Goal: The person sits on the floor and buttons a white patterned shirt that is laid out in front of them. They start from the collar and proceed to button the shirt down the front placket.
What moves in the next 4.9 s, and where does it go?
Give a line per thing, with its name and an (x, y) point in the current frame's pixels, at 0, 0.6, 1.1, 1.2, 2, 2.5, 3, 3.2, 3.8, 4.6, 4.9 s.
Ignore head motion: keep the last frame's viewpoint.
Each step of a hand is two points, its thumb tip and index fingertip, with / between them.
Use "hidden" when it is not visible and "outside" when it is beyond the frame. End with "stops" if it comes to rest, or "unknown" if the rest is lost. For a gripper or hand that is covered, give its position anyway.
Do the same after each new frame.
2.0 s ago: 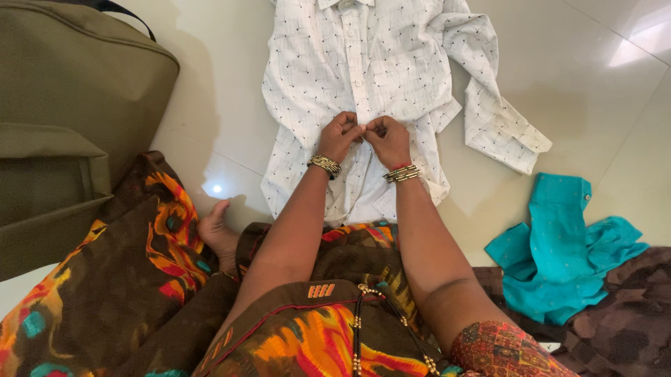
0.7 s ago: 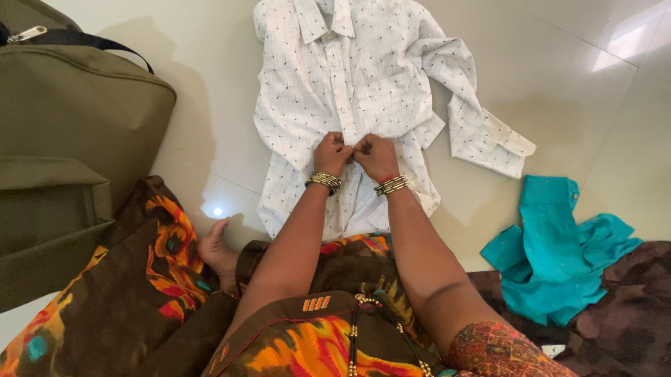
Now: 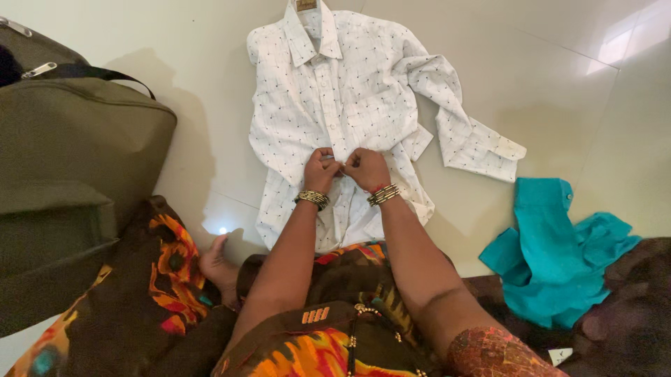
white patterned shirt: (333, 124) (335, 126) (335, 127) (334, 127) (335, 127) (336, 127) (334, 128) (334, 128) (334, 127) (333, 126) (333, 110)
left hand: (339, 162)/(334, 153) (338, 168)/(333, 157) (337, 169)/(332, 156) (336, 170)/(331, 156) (337, 168)/(331, 156) (334, 165)/(328, 156) (334, 168)/(326, 155) (334, 168)/(326, 154) (335, 168)/(326, 156) (336, 166)/(326, 156) (335, 142)/(324, 132)
right hand: (343, 168)/(351, 166) (344, 172)/(351, 171) (345, 174)/(350, 172) (345, 175)/(350, 172) (343, 172)/(349, 166) (343, 169)/(349, 164) (343, 171)/(346, 165) (345, 168)/(345, 163) (348, 164)/(345, 162) (345, 163)/(345, 157) (362, 148)/(363, 140)

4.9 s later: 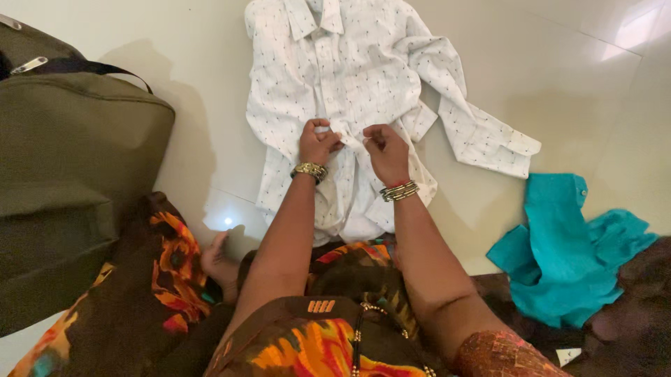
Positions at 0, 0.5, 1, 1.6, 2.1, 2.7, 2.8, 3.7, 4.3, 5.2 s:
white patterned shirt: (335, 103) (333, 79) (338, 91) (337, 96) stops
left hand: (338, 135)/(326, 125) (339, 117)/(332, 106) (348, 156)/(342, 150) (349, 159)/(344, 157) (347, 162)/(345, 157) (346, 161)/(344, 157) (346, 161)/(345, 157) (344, 164)/(344, 158) (344, 159)/(340, 156) (343, 161)/(336, 153)
right hand: (365, 142)/(366, 134) (367, 146)/(372, 135) (366, 154)/(372, 143) (369, 143)/(371, 139) (354, 156)/(355, 144) (356, 161)/(355, 146) (356, 162)/(355, 147) (350, 159)/(354, 145) (346, 161)/(349, 148) (348, 164)/(345, 149)

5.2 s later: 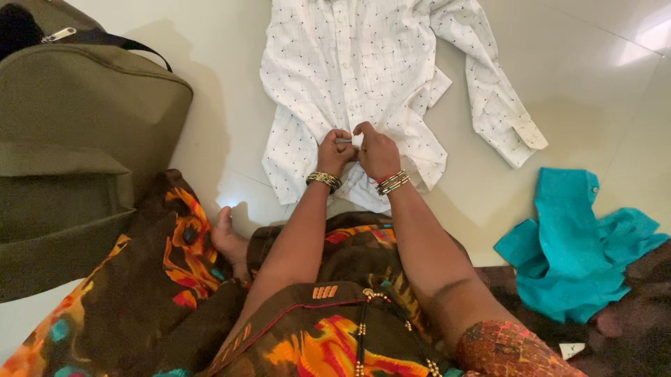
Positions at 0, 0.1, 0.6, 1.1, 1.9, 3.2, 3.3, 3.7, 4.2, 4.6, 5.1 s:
white patterned shirt: (349, 80) (350, 79) (348, 79) (347, 79) (347, 79) (345, 79) (343, 76) (344, 66) (345, 75) (345, 80) (350, 83)
left hand: (354, 147)/(348, 137) (354, 147)/(348, 137) (354, 147)/(346, 136) (353, 148)/(344, 136) (354, 149)/(344, 136) (351, 143)/(340, 133) (350, 137)/(337, 128) (348, 121)/(338, 113) (347, 168)/(342, 160) (345, 167)/(340, 161) (343, 177)/(339, 173)
right hand: (360, 149)/(358, 133) (359, 149)/(358, 133) (363, 148)/(363, 129) (361, 148)/(363, 129) (365, 147)/(368, 128) (370, 142)/(366, 127) (374, 139)/(372, 123) (368, 147)/(377, 136) (371, 176)/(370, 158) (397, 181)/(410, 184) (366, 156)/(382, 149)

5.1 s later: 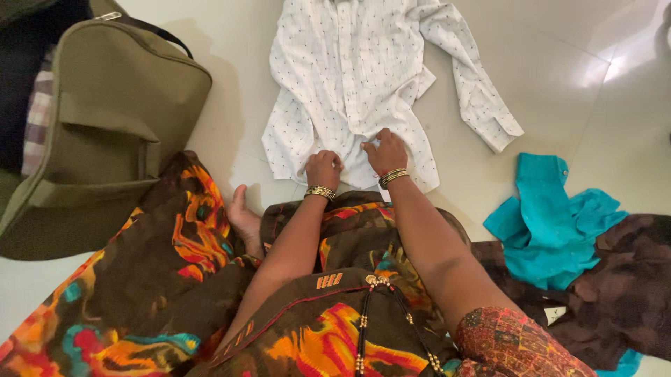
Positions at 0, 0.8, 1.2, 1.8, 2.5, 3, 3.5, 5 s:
left hand: (341, 167)/(338, 163) (352, 154)/(349, 153) (346, 146)/(346, 144) (351, 138)/(353, 135) (350, 135)/(350, 131) (347, 135)/(348, 131) (346, 136)/(347, 133) (343, 138)/(335, 130)
right hand: (364, 146)/(379, 140) (368, 147)/(376, 136) (359, 143)/(367, 121) (362, 135)/(374, 108) (358, 136)/(370, 108) (362, 134)/(368, 111) (358, 138)/(368, 110) (348, 144)/(356, 112)

